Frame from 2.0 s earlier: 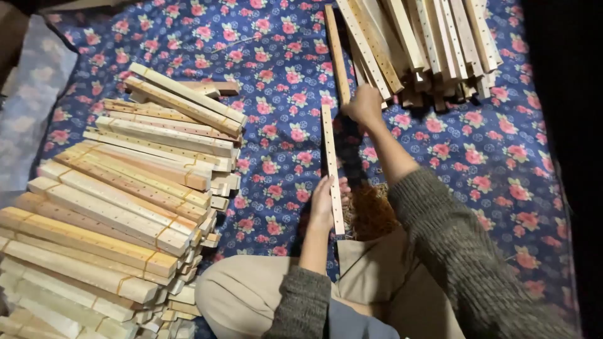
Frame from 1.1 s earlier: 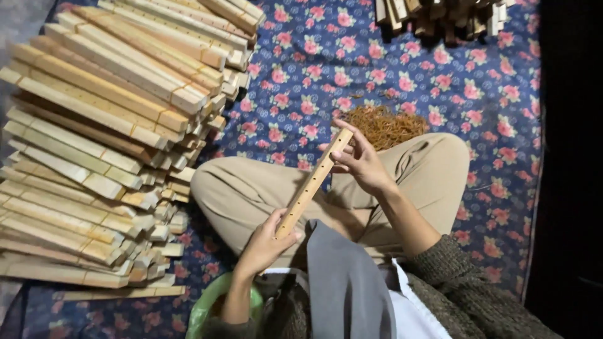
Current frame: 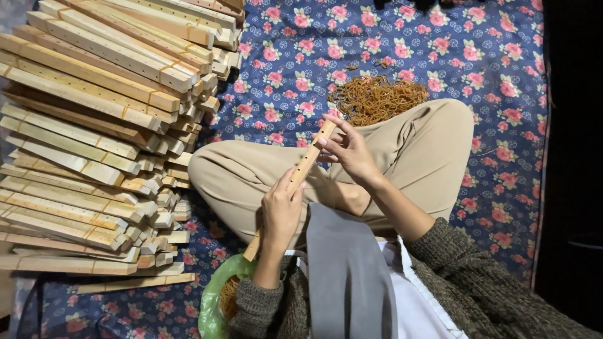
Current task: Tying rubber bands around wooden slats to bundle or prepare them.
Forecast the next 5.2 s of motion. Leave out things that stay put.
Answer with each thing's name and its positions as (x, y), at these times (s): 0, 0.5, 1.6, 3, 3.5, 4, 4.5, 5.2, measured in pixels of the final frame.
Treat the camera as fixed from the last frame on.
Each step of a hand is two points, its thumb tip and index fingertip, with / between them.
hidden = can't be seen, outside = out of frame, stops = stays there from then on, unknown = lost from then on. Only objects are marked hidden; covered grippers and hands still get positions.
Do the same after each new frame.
tan wooden slat bundle: (291, 188) (291, 192) (297, 180) (306, 169) (315, 167) (297, 185) (293, 176) (276, 174)
orange rubber band: hidden hidden hidden (365, 116) (371, 137) (362, 129) (333, 123) (360, 169)
left hand: (303, 188)/(296, 169) (309, 185)/(298, 167) (317, 152)/(319, 165) (327, 149)/(333, 149) (339, 141)/(348, 143) (342, 154)/(343, 153) (320, 143)/(323, 139) (356, 182)/(341, 165)
right hand: (319, 140)/(325, 113) (319, 142)/(324, 116) (323, 146)/(328, 119) (361, 122)/(362, 118) (377, 126)/(376, 131) (358, 149)/(363, 106) (380, 216)/(375, 226) (385, 163)/(379, 145)

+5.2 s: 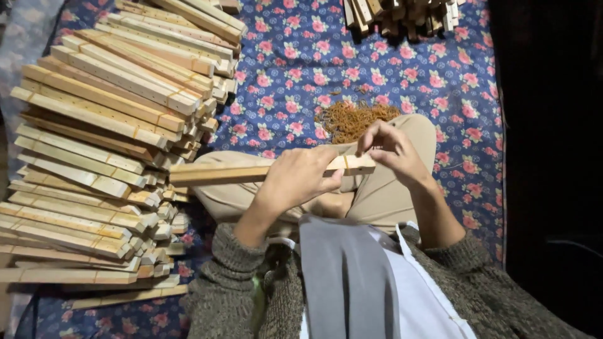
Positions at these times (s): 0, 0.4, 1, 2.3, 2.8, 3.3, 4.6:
tan wooden slat bundle: (272, 171) (290, 97) (318, 97) (315, 155) (300, 189) (301, 183) (293, 176)
orange rubber band: (346, 164) (349, 155) hidden (267, 200) hidden hidden (235, 206)
orange rubber band: hidden hidden hidden hidden hidden (353, 107) (342, 143)
left hand: (343, 172)/(329, 163) (309, 108)/(256, 78) (342, 121)/(334, 122) (316, 169)/(313, 143) (330, 159)/(329, 162) (326, 155)/(324, 158) (338, 151)/(343, 151)
right hand: (366, 157)/(361, 144) (351, 161)/(345, 157) (333, 167)/(326, 182) (362, 110)/(369, 86) (345, 118)/(344, 121) (351, 109)/(349, 105) (340, 159)/(341, 137)

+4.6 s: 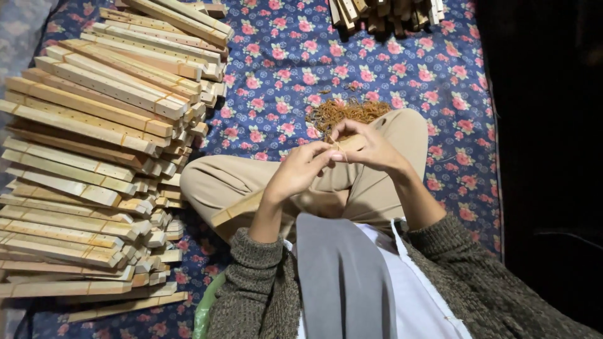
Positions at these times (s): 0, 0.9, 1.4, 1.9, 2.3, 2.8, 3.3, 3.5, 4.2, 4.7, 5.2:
tan wooden slat bundle: (287, 180) (257, 179) (269, 179) (255, 189) (242, 136) (303, 108) (309, 100) (306, 100) (313, 109) (172, 91) (64, 85)
orange rubber band: (229, 213) (187, 197) (205, 167) (195, 203) (190, 115) (281, 50) (296, 41) (291, 35) (303, 51) (129, 54) hidden
orange rubber band: (336, 146) (327, 157) (331, 174) (332, 163) (319, 170) (322, 173) (325, 175) (324, 177) hidden hidden hidden
left hand: (332, 155)/(337, 154) (318, 163)/(319, 153) (333, 197)/(327, 185) (321, 165)/(315, 174) (321, 163)/(313, 134) (327, 158)/(321, 151) (328, 160)/(323, 152) (326, 157)/(320, 148) (333, 171)/(327, 158) (240, 141)/(222, 130) (139, 108)/(111, 97)
right hand: (335, 162)/(336, 139) (350, 166)/(332, 134) (323, 175)/(304, 151) (322, 176)/(317, 157) (321, 176)/(315, 162) (328, 166)/(323, 166) (325, 171)/(323, 177) (320, 188)/(319, 187) (317, 184)/(318, 181) (241, 156)/(236, 129) (134, 111)/(135, 110)

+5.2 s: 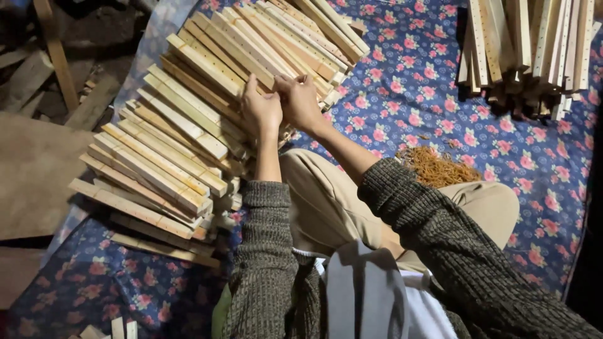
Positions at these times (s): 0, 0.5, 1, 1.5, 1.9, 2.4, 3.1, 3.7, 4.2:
tan wooden slat bundle: (234, 54) (247, 74) stops
pale wooden slat bundle: hidden hidden hidden hidden hidden hidden hidden (486, 86) (455, 97)
bunch of loose wooden slats: (523, 45) (523, 45) (523, 45) (542, 43) (525, 54) (483, 63) (489, 71) (504, 61) (466, 119)
left hand: (271, 93)/(254, 76) (398, 123)/(404, 115) (467, 108)/(457, 102) (519, 40)/(460, 56) (494, 62)/(455, 76) (438, 90)/(419, 87) (429, 130)/(415, 118) (481, 125)/(472, 113) (440, 147)/(429, 134)
right hand: (275, 96)/(277, 96) (384, 135)/(385, 129) (538, 107)/(546, 100) (565, 54)/(577, 63) (529, 78)/(544, 59) (472, 94)/(507, 76) (473, 122)/(487, 117) (475, 131)/(472, 131) (445, 172)/(445, 169)

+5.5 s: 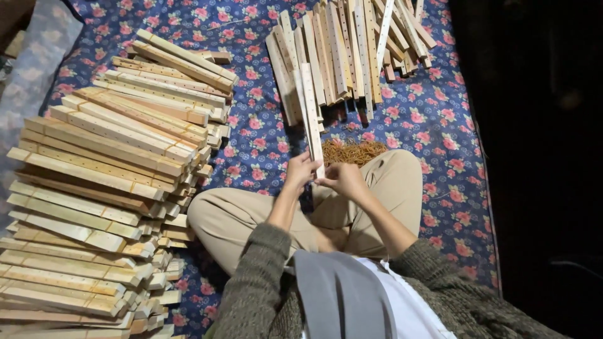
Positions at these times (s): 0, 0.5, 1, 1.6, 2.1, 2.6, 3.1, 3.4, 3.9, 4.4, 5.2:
pale wooden slat bundle: (312, 121) (297, 206) (283, 224) (283, 223) (283, 225) (287, 232) (280, 236) (278, 239) (278, 243) (281, 238) (281, 233)
orange rubber band: hidden hidden hidden hidden hidden hidden (339, 183) (342, 189) (339, 191) (314, 198) (338, 214)
left hand: (320, 162)/(310, 151) (264, 251)/(265, 232) (297, 220)/(292, 201) (299, 220)/(295, 202) (321, 197)/(310, 198) (325, 203)/(315, 214) (322, 208)/(313, 215) (321, 213)/(311, 217) (322, 218)/(312, 223) (311, 209)/(308, 211) (333, 218)/(322, 213)
right hand: (318, 185)/(327, 179) (311, 184)/(311, 184) (328, 187)/(329, 174) (336, 180)/(332, 169) (335, 179)/(331, 173) (350, 154)/(356, 151) (336, 183)/(338, 177) (338, 190)/(339, 181) (339, 188)/(334, 172) (332, 211)/(330, 203) (348, 215)/(346, 194)

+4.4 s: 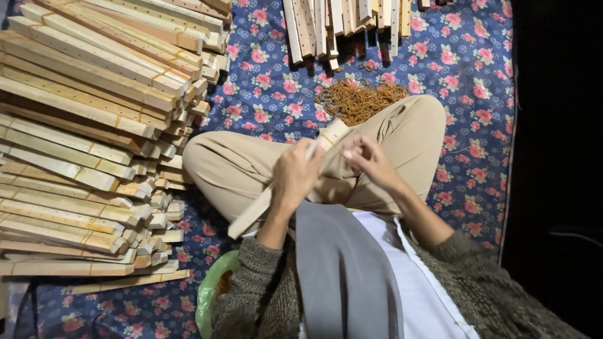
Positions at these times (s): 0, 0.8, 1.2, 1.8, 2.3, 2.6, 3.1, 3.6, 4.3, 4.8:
pale wooden slat bundle: (287, 179) (288, 174) (276, 155) (276, 127) (309, 119) (292, 159) (293, 162) (294, 165) (291, 170) (291, 173)
orange rubber band: (327, 138) (352, 158) (348, 180) (342, 176) (280, 192) (234, 203) (244, 200) (240, 200) (242, 205) (239, 205)
orange rubber band: hidden hidden hidden hidden hidden hidden hidden hidden (372, 88) (355, 124)
left hand: (323, 150)/(319, 153) (347, 162)/(335, 156) (350, 182)/(328, 175) (349, 153)/(343, 120) (325, 125)/(312, 107) (320, 153)/(306, 136) (315, 155)/(310, 134) (334, 136)/(329, 143) (325, 143)/(322, 145) (331, 152)/(329, 149)
right hand: (344, 154)/(343, 145) (362, 160)/(363, 137) (346, 195)/(340, 181) (340, 182)/(336, 178) (337, 146)/(328, 129) (347, 119)/(353, 86) (354, 114)/(353, 98) (367, 88)/(364, 87) (376, 94)/(376, 83) (350, 134)/(357, 108)

